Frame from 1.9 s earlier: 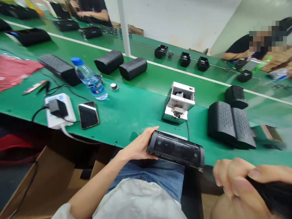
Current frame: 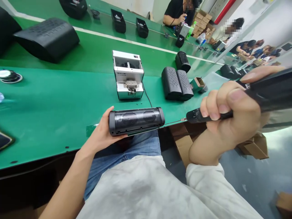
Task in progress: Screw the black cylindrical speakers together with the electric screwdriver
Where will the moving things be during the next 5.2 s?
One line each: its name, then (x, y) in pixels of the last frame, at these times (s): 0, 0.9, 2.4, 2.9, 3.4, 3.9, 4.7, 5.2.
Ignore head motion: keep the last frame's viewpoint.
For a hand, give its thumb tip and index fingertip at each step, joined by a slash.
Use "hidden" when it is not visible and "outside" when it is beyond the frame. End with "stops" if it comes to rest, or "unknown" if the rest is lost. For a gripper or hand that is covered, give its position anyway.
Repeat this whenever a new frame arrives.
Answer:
black electric screwdriver: (251, 100) (221, 112) hidden hidden (179, 113) (217, 108) outside (155, 5)
black cylindrical speaker: (136, 120) (137, 121) (118, 38) (122, 44) stops
black cylindrical speaker: (48, 40) (48, 40) (48, 40) (72, 42) (39, 30) (137, 113) (139, 122) (138, 123)
left hand: (127, 133)/(113, 107) (122, 132)/(114, 111) (112, 47)/(104, 44) (62, 29)/(55, 27) (42, 33)/(33, 41) (121, 129)/(120, 105) (125, 135)/(120, 115) (124, 136)/(122, 121)
right hand: (222, 83)/(245, 87) (184, 108)/(192, 109) unknown

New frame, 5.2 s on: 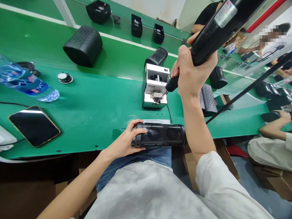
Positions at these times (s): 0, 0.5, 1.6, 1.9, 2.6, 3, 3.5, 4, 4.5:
black electric screwdriver: (211, 38) (206, 65) (151, 77) (156, 72) (205, 37) (222, 53) (199, 59) (183, 73) (251, 46)
left hand: (144, 145)/(146, 131) (145, 146)/(140, 115) unknown
right hand: (177, 39)/(184, 45) (189, 48)/(192, 40) (113, 98)/(143, 84) (116, 89)/(137, 77) (178, 42)/(183, 46) (190, 49)/(191, 55) (155, 73)/(164, 73) (142, 92)/(161, 97) (195, 45)/(208, 46)

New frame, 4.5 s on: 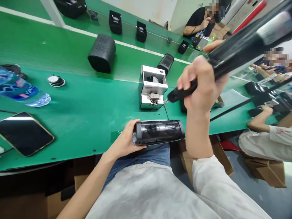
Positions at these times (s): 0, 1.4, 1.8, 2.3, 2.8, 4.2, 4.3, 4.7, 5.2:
black electric screwdriver: (235, 54) (233, 76) (219, 92) (218, 88) (229, 40) (227, 89) (223, 94) (219, 94) (240, 95)
right hand: (190, 52)/(200, 52) (201, 81)/(211, 77) (190, 96)/(199, 95) (191, 92)/(196, 92) (194, 36)/(192, 52) (203, 91)/(212, 90) (201, 95)/(210, 94) (200, 94)/(207, 96) (222, 86)/(238, 80)

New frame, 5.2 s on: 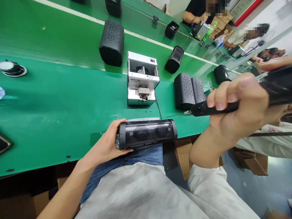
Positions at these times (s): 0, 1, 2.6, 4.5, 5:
black electric screwdriver: (255, 94) (208, 87) (290, 61) (145, 130) hidden
right hand: (230, 79)/(256, 71) (184, 90)/(195, 89) (219, 85)/(221, 59) (44, 208)/(105, 150) unknown

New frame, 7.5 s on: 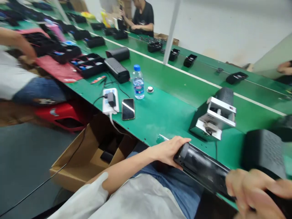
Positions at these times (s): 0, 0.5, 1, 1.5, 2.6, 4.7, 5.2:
black electric screwdriver: (269, 201) outside outside hidden outside outside outside
black cylindrical speaker: (205, 169) (201, 163) (202, 163) (201, 161) (200, 163) (208, 166) (209, 169)
left hand: (181, 172)/(191, 139) (179, 164)/(190, 137) (180, 164)/(190, 136) (182, 165)/(188, 135) (178, 163)/(188, 136) outside (184, 175)/(193, 140)
right hand: (242, 176)/(256, 186) outside (288, 99)/(288, 101) unknown

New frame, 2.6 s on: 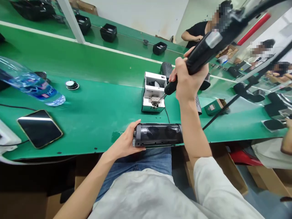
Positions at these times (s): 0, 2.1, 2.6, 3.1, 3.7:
black electric screwdriver: (205, 50) (240, 145) (225, 141) (203, 136) (201, 51)
left hand: (144, 147)/(141, 119) (171, 195)/(166, 198) (149, 153)/(146, 121) (149, 150)/(145, 120) (147, 147)/(143, 118)
right hand: (187, 51)/(186, 55) outside/(284, 145) unknown

